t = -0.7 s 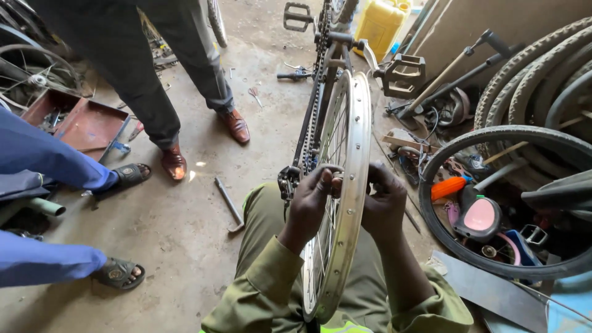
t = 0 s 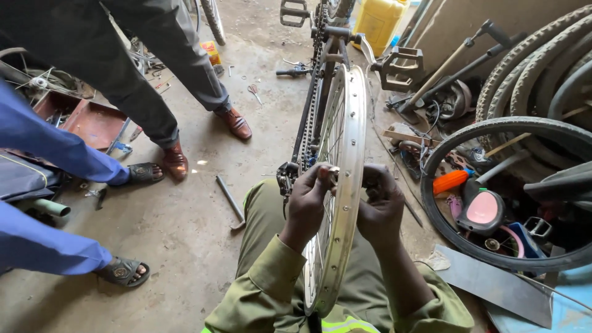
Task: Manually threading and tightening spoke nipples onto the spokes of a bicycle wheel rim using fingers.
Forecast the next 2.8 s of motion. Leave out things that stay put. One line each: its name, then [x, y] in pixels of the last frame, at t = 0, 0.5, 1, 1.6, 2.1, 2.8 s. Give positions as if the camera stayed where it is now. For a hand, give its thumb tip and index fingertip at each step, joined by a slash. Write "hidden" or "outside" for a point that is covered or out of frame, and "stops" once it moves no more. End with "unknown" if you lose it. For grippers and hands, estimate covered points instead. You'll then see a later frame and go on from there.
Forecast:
left hand: [327, 165]/[343, 171] [329, 155]/[341, 160] [345, 137]/[345, 118] [354, 137]/[356, 128] [349, 147]/[353, 134] [344, 142]/[350, 128]
right hand: [336, 187]/[347, 169] [330, 179]/[341, 181] [349, 186]/[346, 175] [368, 145]/[362, 137] [357, 155]/[365, 127] [353, 147]/[350, 138]

